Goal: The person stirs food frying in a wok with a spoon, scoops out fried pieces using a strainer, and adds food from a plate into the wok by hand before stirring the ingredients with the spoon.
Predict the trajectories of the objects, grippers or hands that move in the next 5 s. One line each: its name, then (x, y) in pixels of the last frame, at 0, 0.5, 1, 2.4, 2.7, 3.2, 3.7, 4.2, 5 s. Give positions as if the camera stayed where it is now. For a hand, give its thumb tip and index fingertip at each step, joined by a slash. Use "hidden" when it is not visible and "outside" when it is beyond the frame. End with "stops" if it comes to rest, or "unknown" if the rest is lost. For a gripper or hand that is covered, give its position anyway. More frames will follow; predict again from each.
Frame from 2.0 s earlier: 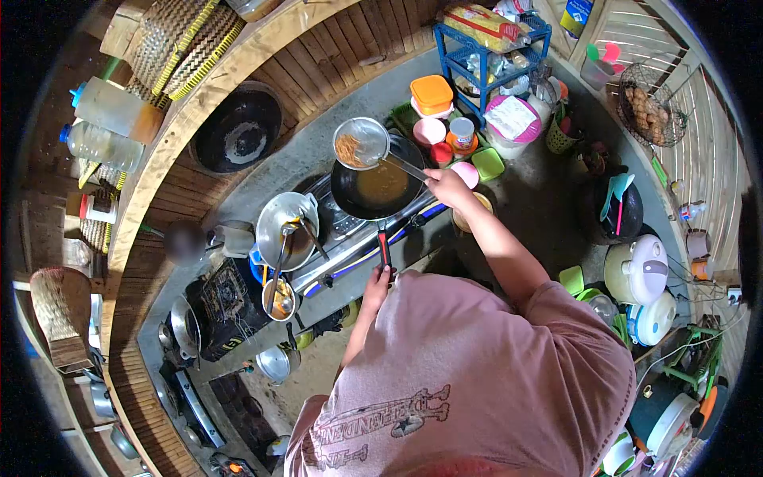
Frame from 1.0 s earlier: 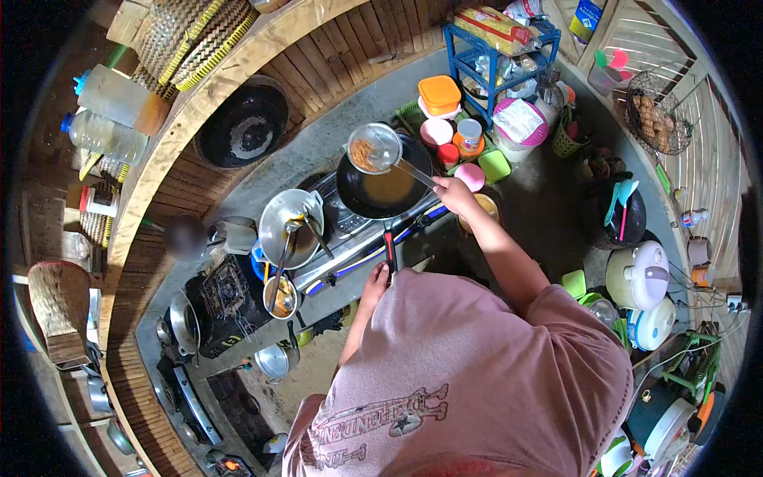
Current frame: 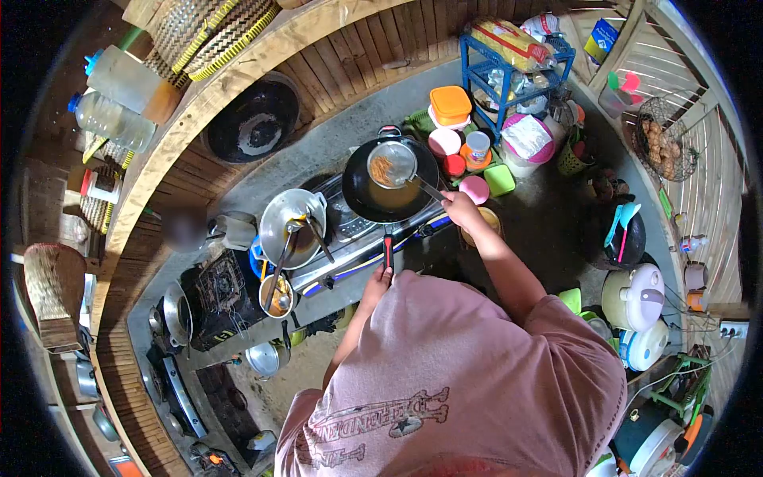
metal mesh strainer: (393, 166) (380, 154) (387, 163) (391, 172) (393, 174) (397, 159) (391, 166) (390, 171) (368, 107)
long-handled metal spoon: (320, 237) (320, 237) (320, 237) (317, 235) (318, 239) (358, 213) (379, 212) (377, 215) (342, 184)
left hand: (388, 266)/(391, 263) (386, 267)/(388, 267) (343, 274)/(337, 266) (320, 262)/(326, 256) (324, 265)/(328, 261) (350, 254)/(347, 249) (365, 239)/(363, 233) (365, 238)/(364, 232) (332, 234)/(325, 216)
right hand: (441, 197)/(441, 188) (440, 195)/(438, 184) (441, 201)/(441, 192) (444, 208)/(444, 200) (444, 209)/(444, 202) (446, 201)/(446, 194) (438, 202)/(438, 193) (438, 203)/(438, 193) (438, 167)/(436, 155)

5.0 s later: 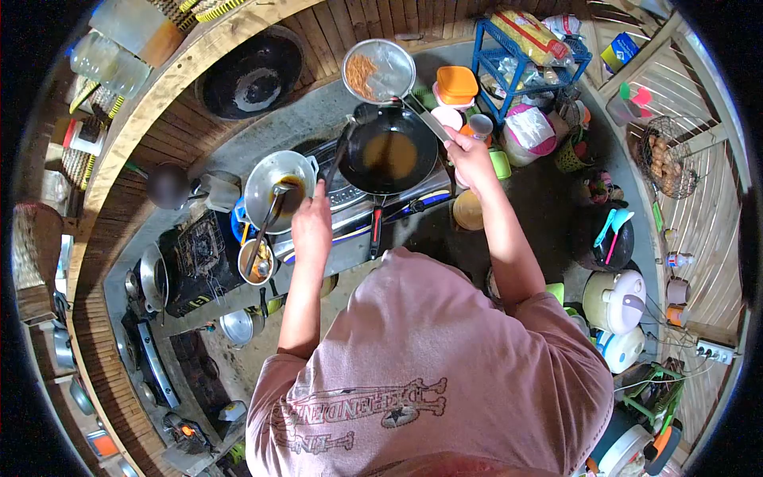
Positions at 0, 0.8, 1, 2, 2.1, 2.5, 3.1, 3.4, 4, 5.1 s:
metal mesh strainer: (379, 73) (375, 119) (365, 138) (286, 175) stops
long-handled metal spoon: (341, 148) (353, 164) (353, 181) (241, 217) (244, 215) (261, 202) (343, 160) (395, 173) (374, 185) (418, 149)
left hand: (326, 199)/(321, 180) (331, 203)/(330, 196) (330, 215)/(331, 209) (234, 257)/(237, 253) (237, 256)/(237, 249) (253, 249)/(253, 239) (335, 226)/(327, 203) (364, 242)/(360, 225) (380, 240)/(382, 237) (372, 241)/(366, 240)
right hand: (444, 142)/(443, 130) (430, 166)/(429, 158) (419, 178)/(418, 168) (321, 206)/(324, 196) (318, 210)/(321, 197) (318, 214)/(321, 196) (331, 206)/(335, 212) (405, 206)/(411, 205) (397, 205)/(403, 202) (454, 158)/(454, 161)

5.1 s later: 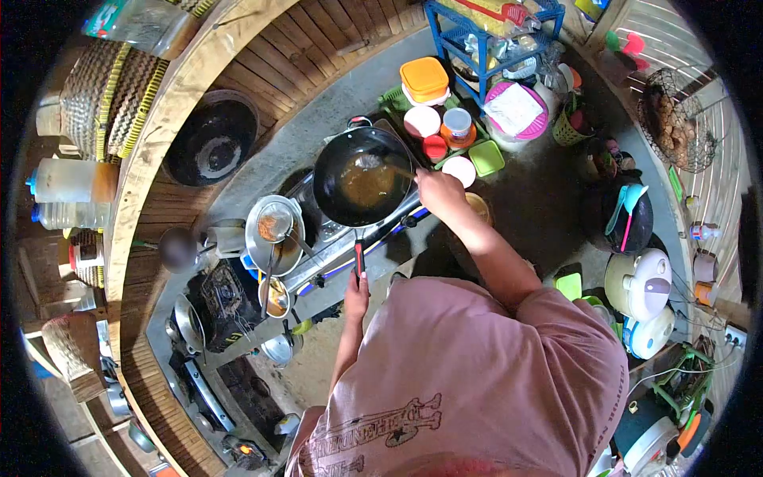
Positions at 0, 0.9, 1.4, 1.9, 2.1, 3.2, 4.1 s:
long-handled metal spoon: (391, 168) (356, 202) (366, 182) stops
brown plate of white shredded food: (516, 280) (516, 280) (516, 280) (516, 280) (516, 280) (519, 275) (389, 286)
left hand: (364, 272)/(361, 269) (353, 274)/(353, 262) (357, 285)/(360, 275) (374, 286)/(377, 279) (401, 285)/(399, 273) (503, 256)/(497, 251) (349, 278)/(359, 266)
right hand: (421, 180)/(423, 181) (370, 245)/(367, 238) (387, 258)/(381, 237) (467, 316)/(473, 305) (493, 316)/(499, 307) (541, 282)/(546, 274) (383, 306)/(372, 289)

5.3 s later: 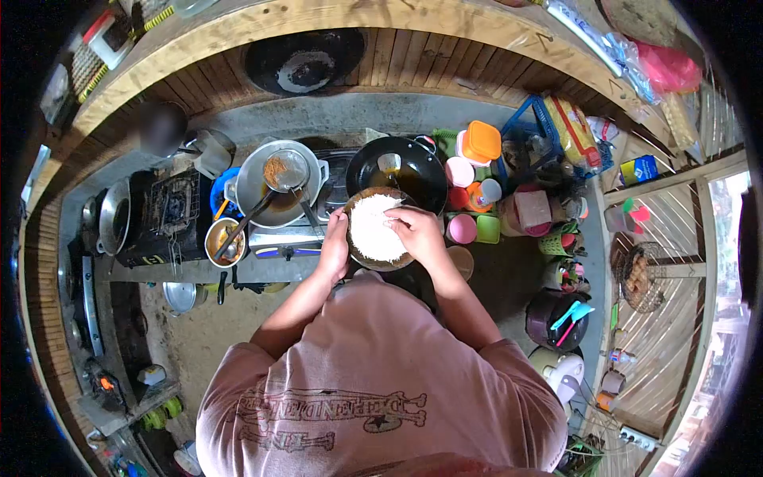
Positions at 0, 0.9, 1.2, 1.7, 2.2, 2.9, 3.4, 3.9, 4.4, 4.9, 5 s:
brown plate of white shredded food: (380, 228) (375, 213) (357, 224) (333, 231) (302, 243) (272, 269) (274, 271) (308, 251) (340, 238) (345, 227) (344, 226)
left hand: (343, 212)/(353, 205) (338, 215)/(342, 204) (318, 231)/(322, 220) (293, 243)/(296, 231) (263, 256)/(268, 242) (235, 279)/(240, 265) (236, 281)/(241, 268) (267, 258)/(272, 245) (300, 243)/(305, 231) (305, 233)/(308, 222) (304, 233)/(307, 221)
right hand: (391, 220)/(388, 210) (429, 171)/(423, 169) (421, 161)/(421, 158) (429, 144)/(426, 142) (406, 169)/(402, 164) (385, 156)/(386, 158) (382, 136)/(382, 136) (389, 142)/(388, 141) (425, 147)/(420, 146) (409, 123)/(402, 121) (424, 122)/(416, 119)

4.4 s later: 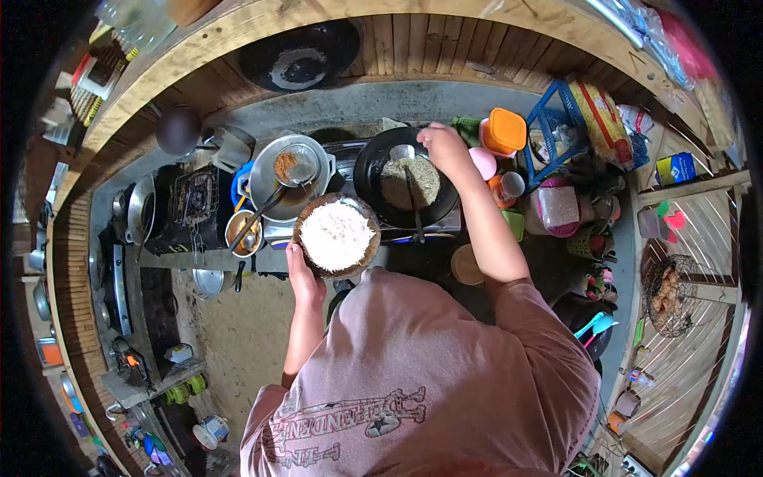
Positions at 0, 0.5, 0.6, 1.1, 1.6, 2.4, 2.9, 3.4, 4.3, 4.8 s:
brown plate of white shredded food: (336, 236) (341, 225) (340, 224) (350, 219) (356, 215) (338, 212) (308, 234) (293, 241) stops
left hand: (294, 242)/(301, 230) (298, 232)/(305, 220) (297, 232)/(303, 220) (308, 223)/(314, 210) (317, 211)/(327, 201) (302, 200)/(313, 191) (274, 223)/(285, 214) (259, 233)/(270, 223) stops
right hand: (428, 139)/(422, 138) (399, 115)/(392, 114) (413, 113)/(406, 110) (420, 136)/(407, 128) (367, 220)/(360, 215) (357, 188)/(355, 181) (396, 139)/(395, 145) (396, 155)/(393, 157) (439, 109)/(436, 103) (432, 112)/(429, 107)

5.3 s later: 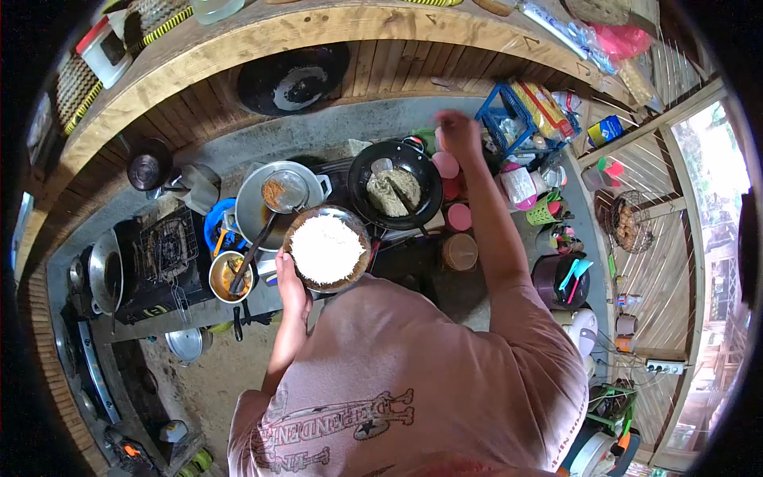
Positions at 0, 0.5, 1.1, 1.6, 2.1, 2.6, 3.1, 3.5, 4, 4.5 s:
brown plate of white shredded food: (327, 249) (331, 247) (359, 237) (448, 262) (476, 308) (475, 306) (482, 301) (482, 301) (482, 301) hidden
left hand: (286, 252)/(290, 241) (290, 249)/(294, 238) (318, 225)/(326, 216) (421, 236)/(428, 230) (467, 283)/(463, 282) (468, 285)/(462, 289) (461, 291)/(456, 293) (386, 299)/(383, 299) (344, 273)/(352, 271) (371, 253)/(374, 263)
right hand: (440, 119)/(439, 117) (426, 156)/(425, 149) (434, 208)/(437, 192) (482, 264)/(478, 260) (495, 317)/(493, 314) (487, 313)/(488, 311) (494, 320)/(494, 315) (468, 302)/(466, 297) (418, 230)/(427, 230) (421, 217)/(425, 219)

